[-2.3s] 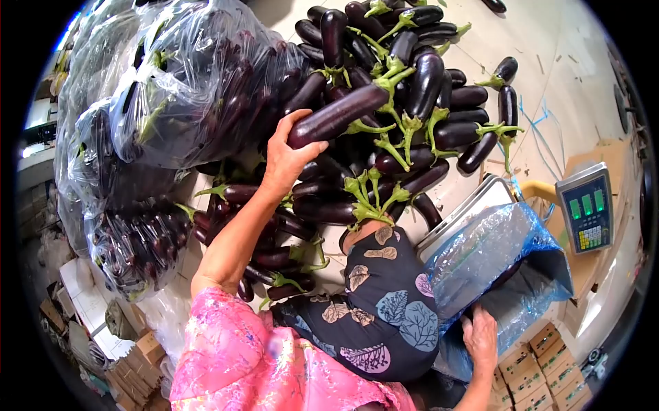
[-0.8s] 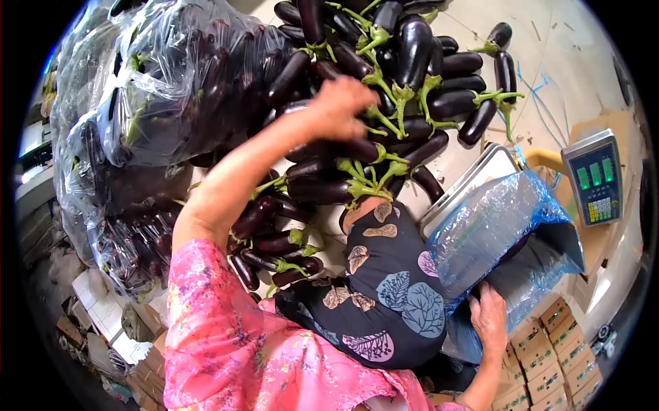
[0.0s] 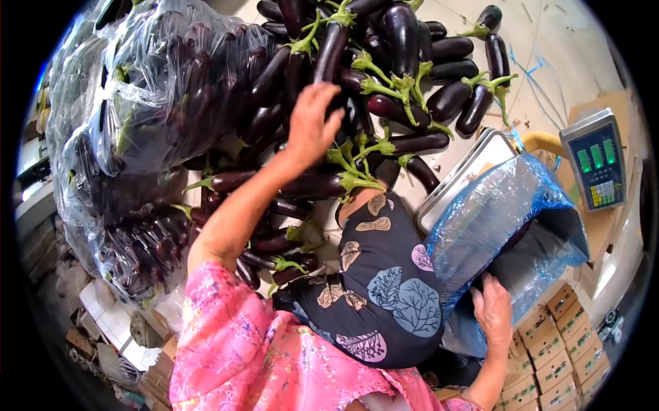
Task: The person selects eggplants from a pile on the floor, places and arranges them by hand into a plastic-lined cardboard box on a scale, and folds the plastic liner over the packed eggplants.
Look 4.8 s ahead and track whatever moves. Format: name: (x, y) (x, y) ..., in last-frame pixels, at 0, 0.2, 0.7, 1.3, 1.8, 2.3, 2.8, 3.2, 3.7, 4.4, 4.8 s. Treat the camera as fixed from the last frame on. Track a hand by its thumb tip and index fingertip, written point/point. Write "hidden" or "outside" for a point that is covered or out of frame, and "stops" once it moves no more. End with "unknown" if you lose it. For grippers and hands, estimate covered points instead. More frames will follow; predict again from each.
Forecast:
long purple eggplant: (329, 53) (329, 53) (329, 53) (329, 53) (325, 58) (267, 86) (223, 214) stops
plump dark eggplant: hidden hidden (361, 123) (325, 86) (334, 106) stops
glossy purple eggplant: (312, 186) (312, 186) (312, 186) (312, 186) (312, 186) (312, 186) (312, 186) (312, 186) (306, 144) (288, 54) (288, 54)
left hand: (340, 113)/(337, 89) (381, 125)/(366, 95) (353, 130)/(340, 111) (297, 115)/(293, 106) (313, 95)/(296, 68) (221, 124)/(255, 118) (183, 220)/(187, 225) (295, 226)/(292, 206) (329, 157)/(340, 123) (327, 153)/(325, 130) (347, 195)/(337, 171)

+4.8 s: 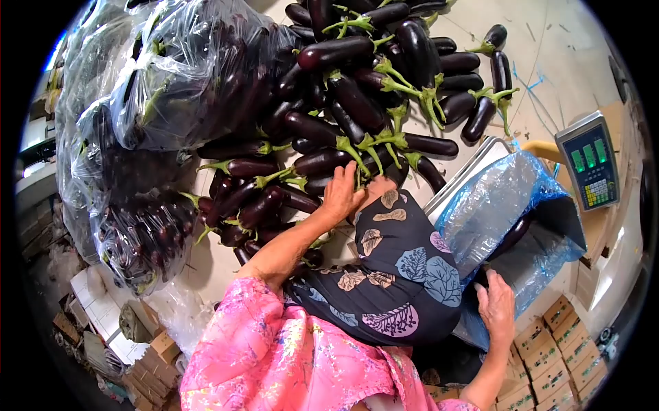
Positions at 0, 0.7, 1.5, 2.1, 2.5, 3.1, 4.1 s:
long reddish-purple eggplant: hidden hidden (368, 100) (342, 86) (335, 127) (271, 205) (297, 189)
dark eggplant with thin stem: (324, 186) (342, 156) (326, 162) stops
left hand: (360, 189)/(353, 166) (293, 145)/(302, 147) (387, 92)/(397, 77) (267, 67)/(278, 57) (269, 96)/(285, 84) (253, 159)/(255, 152) (333, 64)/(322, 53)

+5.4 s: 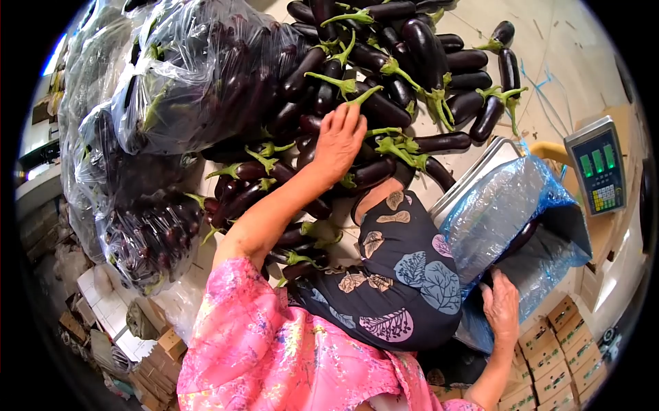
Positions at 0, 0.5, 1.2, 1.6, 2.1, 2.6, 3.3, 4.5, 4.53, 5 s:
cardboard box with blue plastic liner: (513, 241) (513, 241) (513, 241) (513, 241) (513, 241) (513, 241) (513, 263) (517, 220) (517, 222) (491, 234)
glossy purple eggplant: (332, 125) (307, 101) hidden hidden hidden hidden hidden hidden hidden hidden
left hand: (353, 137)/(362, 116) (334, 102)/(323, 84) (434, 160)/(434, 149) (408, 170)/(414, 148) (374, 81)/(365, 56) (344, 233)/(338, 231) (335, 239)/(332, 238) (320, 239)/(325, 231) (323, 232)/(328, 223) (488, 234)/(503, 192)
right hand: (486, 287)/(493, 269) (487, 289)/(492, 274) (491, 286)/(497, 270) (495, 292)/(507, 276) (526, 306)/(540, 295) (535, 335)/(547, 328) (521, 351)/(532, 343) (530, 261)/(548, 253) (530, 259)/(547, 252) (519, 275)/(525, 255)

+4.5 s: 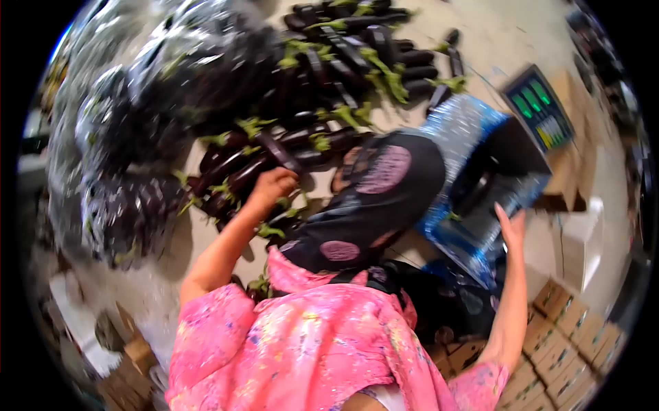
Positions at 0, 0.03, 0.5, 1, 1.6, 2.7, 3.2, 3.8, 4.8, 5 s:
cardboard box with blue plastic liner: (479, 185) (480, 187) (457, 195) (482, 191) (472, 171) (470, 176) (481, 180) (468, 199) (480, 190) (480, 188)
dark eggplant with long stem: hidden hidden hidden (222, 164) (229, 162) (237, 177) (225, 174) hidden hidden hidden
left hand: (293, 182)/(298, 179) (296, 169)/(301, 165) (439, 149)/(447, 125) (328, 184)/(331, 177) (229, 173)/(227, 155) (228, 158)/(258, 154) (224, 165)/(225, 158) (458, 164)/(477, 139) (384, 135)/(384, 129) (355, 115)/(358, 109)
right hand: (497, 207)/(515, 204) (496, 206)/(514, 203) (488, 220)/(491, 206) (507, 227)/(521, 225) (423, 255)/(429, 248) (414, 252)/(421, 242) (412, 255)/(415, 239) (431, 275)/(429, 245) (395, 241)/(398, 227) (402, 250)/(402, 238)

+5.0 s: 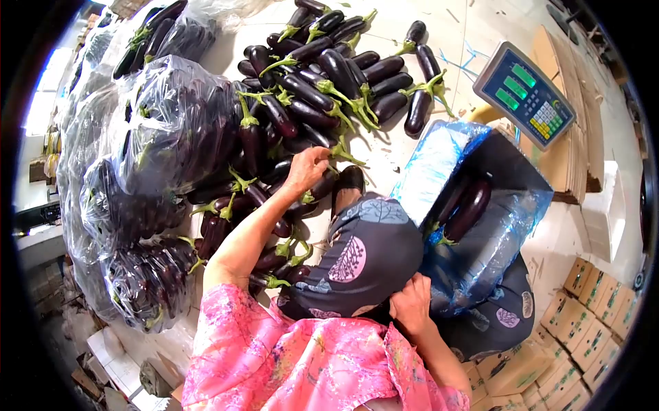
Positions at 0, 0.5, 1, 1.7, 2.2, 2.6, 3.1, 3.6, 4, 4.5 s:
cardboard box with blue plastic liner: (472, 211) (466, 195) (464, 185) (459, 189) (460, 188) (463, 189) (464, 190) (469, 218) stops
slender purple eggplant: (280, 116) (280, 116) (281, 114) (286, 257) (286, 257) (286, 257) (286, 257) hidden hidden hidden
large purple eggplant: hidden hidden hidden (289, 182) (289, 183) (289, 184) (271, 122) (479, 175) (517, 234) (442, 227)
left hand: (325, 161)/(327, 152) (302, 155)/(300, 146) (286, 118)/(280, 122) (278, 233)/(273, 210) (293, 186)/(302, 167) (294, 188)/(304, 172) (239, 123)/(236, 110) (438, 117)/(437, 150) (425, 129)/(422, 136) (314, 189)/(319, 188)
right hand: (392, 296)/(390, 285) (418, 303)/(415, 294) (442, 256)/(435, 233) (445, 254)/(427, 236) (441, 255)/(420, 231) (436, 252)/(422, 230) (430, 252)/(424, 232) (498, 215)/(518, 158) (540, 230)/(547, 201) (453, 193)/(461, 194)

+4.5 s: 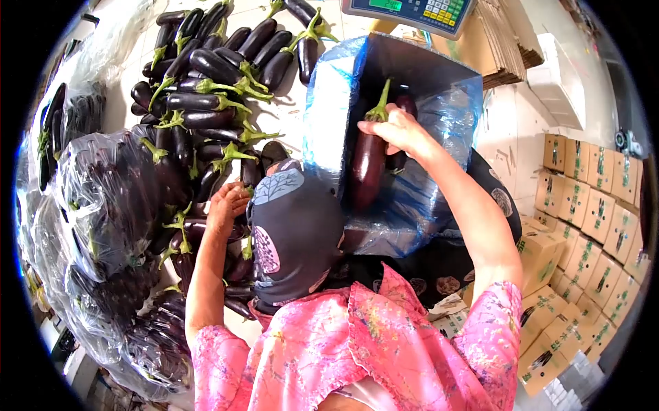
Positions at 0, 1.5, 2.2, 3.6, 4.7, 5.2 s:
short purple eggplant: hidden (227, 215) (220, 206) (297, 54) (274, 67) (278, 64)
purple eggplant with thick green stem: hidden (234, 271) hidden hidden (369, 171) hidden
left hand: (236, 187)/(241, 182) (239, 288)/(228, 253) (237, 213)/(217, 197) (285, 55)/(297, 59) (263, 123)/(270, 120) (277, 78)/(276, 67)
right hand: (362, 124)/(377, 120) (379, 160)/(376, 150) (371, 168)/(371, 156) (380, 182)/(371, 148) (358, 154)/(378, 130) (360, 166)/(369, 135)

